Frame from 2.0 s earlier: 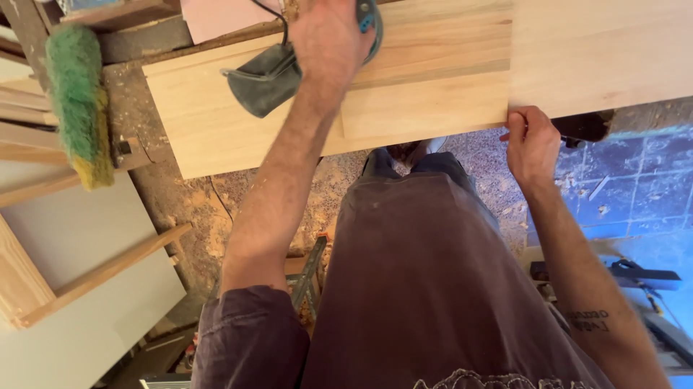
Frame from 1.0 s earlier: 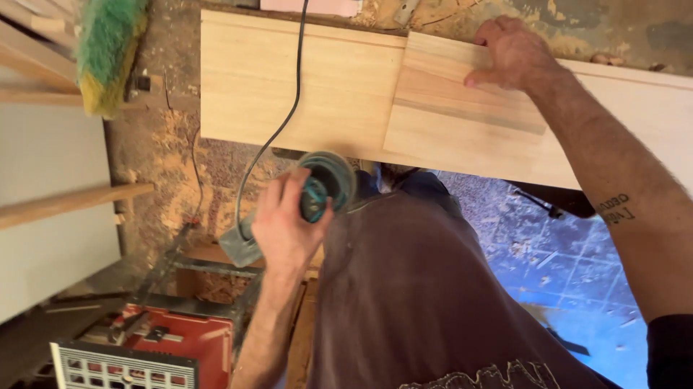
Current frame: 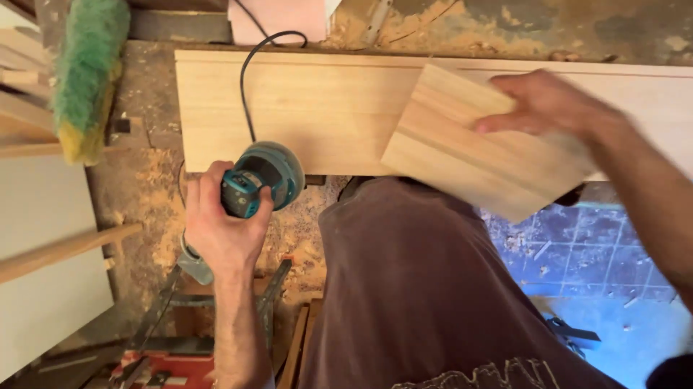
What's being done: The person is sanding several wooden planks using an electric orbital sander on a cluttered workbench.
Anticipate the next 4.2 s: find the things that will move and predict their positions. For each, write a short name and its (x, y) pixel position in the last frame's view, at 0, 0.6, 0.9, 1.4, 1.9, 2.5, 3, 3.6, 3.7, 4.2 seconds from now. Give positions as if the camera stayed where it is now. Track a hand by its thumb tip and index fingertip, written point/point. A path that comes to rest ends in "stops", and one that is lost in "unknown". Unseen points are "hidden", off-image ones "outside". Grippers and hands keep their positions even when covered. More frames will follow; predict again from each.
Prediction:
teal orbital sander with dust bag: (252, 186) (281, 153) (332, 159) (390, 156) (416, 76) (424, 122) (441, 132) (488, 90) (494, 108) (438, 122)
short wooden panel: (489, 140) (475, 107) (456, 115) stops
left hand: (263, 190)/(229, 167) (291, 157)/(259, 133) (344, 168)/(336, 136) (403, 173)/(410, 135) (431, 86)/(439, 36) (438, 142)/(449, 97) (457, 153)/(470, 102) (506, 109)/(521, 56) (509, 127)/(532, 76) (443, 136)/(455, 91)
right hand: (481, 129)/(504, 110) (457, 138)/(443, 127) (426, 165)/(427, 138) (448, 170)/(474, 117) (463, 170)/(487, 117) (462, 169)/(513, 116) (505, 159)/(536, 120) (526, 177)/(534, 179) (524, 176)/(532, 181) (525, 170)/(513, 180)

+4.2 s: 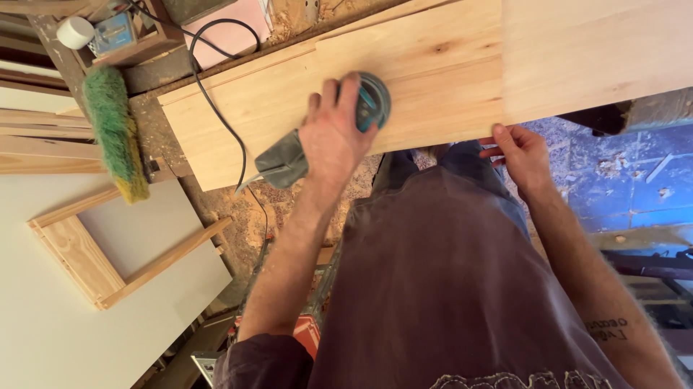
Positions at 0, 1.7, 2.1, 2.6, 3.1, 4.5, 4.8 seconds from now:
teal orbital sander with dust bag: (351, 113) (322, 58) (335, 139) (427, 128) (500, 56) (339, 155) (307, 137)
left hand: (367, 123)/(355, 78) (350, 73)/(337, 41) (360, 157)/(355, 114) (446, 160)/(466, 113) (517, 86)/(547, 20) (364, 180)/(356, 134) (329, 150)/(312, 108)
right hand: (498, 125)/(491, 137) (482, 124)/(472, 144) (494, 124)/(479, 137) (547, 121)/(477, 135) (542, 122)/(487, 140) (498, 117)/(486, 134) (495, 117)/(482, 137)

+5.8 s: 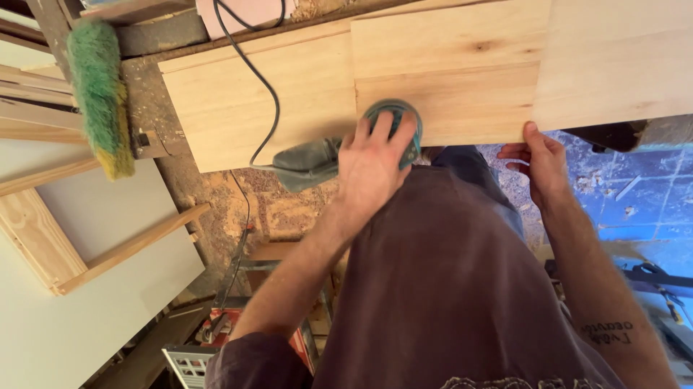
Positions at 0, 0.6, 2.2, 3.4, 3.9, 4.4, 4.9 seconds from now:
teal orbital sander with dust bag: (379, 138) (397, 50) hidden (407, 60) (548, 22) (549, 116) (554, 29)
left hand: (407, 163)/(409, 113) (427, 59)/outside unknown
right hand: (528, 119)/(509, 143) (534, 120)/(514, 142) (534, 122)/(519, 141) (533, 119)/(520, 139) (555, 116)/(524, 133) (589, 123)/(526, 136) (603, 119)/(542, 138)

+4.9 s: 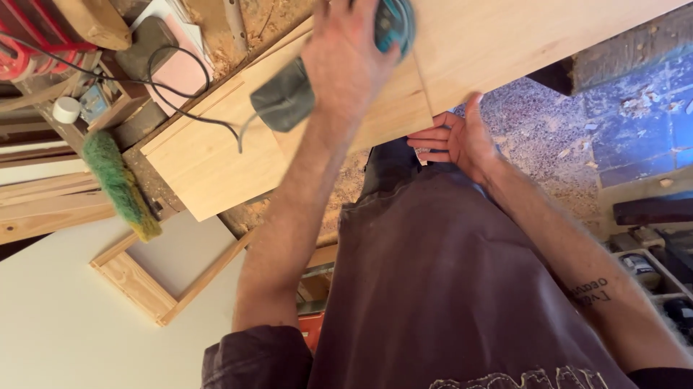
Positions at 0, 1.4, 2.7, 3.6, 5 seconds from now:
teal orbital sander with dust bag: (366, 41) (341, 39) (325, 60) (329, 157) (281, 178)
left hand: (397, 44)/outside (374, 23)/(347, 21) (353, 57)/(319, 9) (353, 170)/(331, 133) (316, 188)/(284, 157)
right hand: (482, 93)/(435, 128) (458, 102)/(425, 129) (428, 111)/(411, 122) (423, 104)/(414, 119) (425, 112)/(417, 127)

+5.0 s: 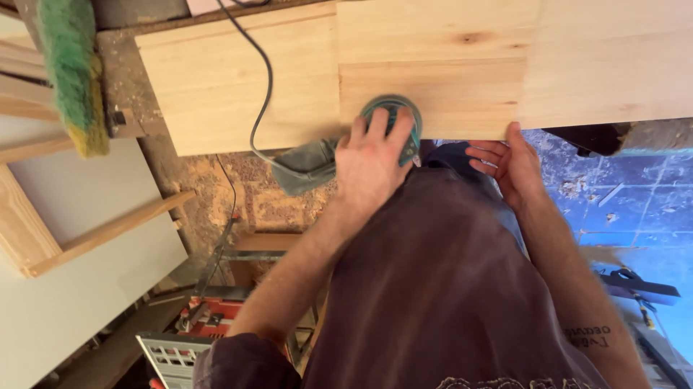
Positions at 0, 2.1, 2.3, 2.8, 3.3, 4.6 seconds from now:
teal orbital sander with dust bag: (379, 134) (327, 44) (337, 97) (322, 99) (330, 40) (369, 28)
left hand: (407, 158)/(409, 110) (361, 55)/(339, 8) (369, 113)/(351, 58) (348, 113)/(341, 66) (366, 53)/outside (399, 41)/outside
right hand: (518, 124)/(495, 137) (508, 121)/(483, 136) (508, 120)/(473, 144) (512, 119)/(479, 142) stops

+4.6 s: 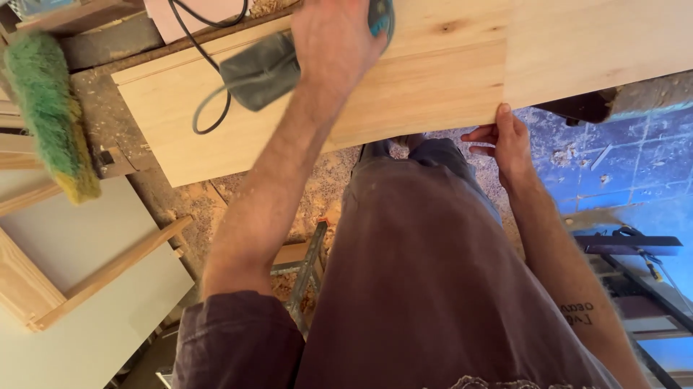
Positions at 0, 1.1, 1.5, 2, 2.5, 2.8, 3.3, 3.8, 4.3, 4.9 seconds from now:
teal orbital sander with dust bag: (346, 30) (367, 27) (390, 43) (394, 123) (392, 21) (418, 11) (423, 119) (429, 30) (463, 33) (472, 79)
left hand: (379, 39)/outside (401, 36)/outside (421, 55)/outside (417, 146)/(430, 98) (425, 31)/outside (455, 24)/outside (444, 146)/(460, 93) (457, 47)/outside (486, 56)/outside (483, 106)/(514, 52)
right hand: (504, 103)/(476, 128) (511, 101)/(486, 129) (507, 103)/(484, 130) (505, 106)/(483, 123) (510, 102)/(497, 131) (510, 101)/(500, 134) (508, 102)/(493, 129) (515, 101)/(506, 138) (513, 102)/(494, 127) (506, 103)/(491, 122)

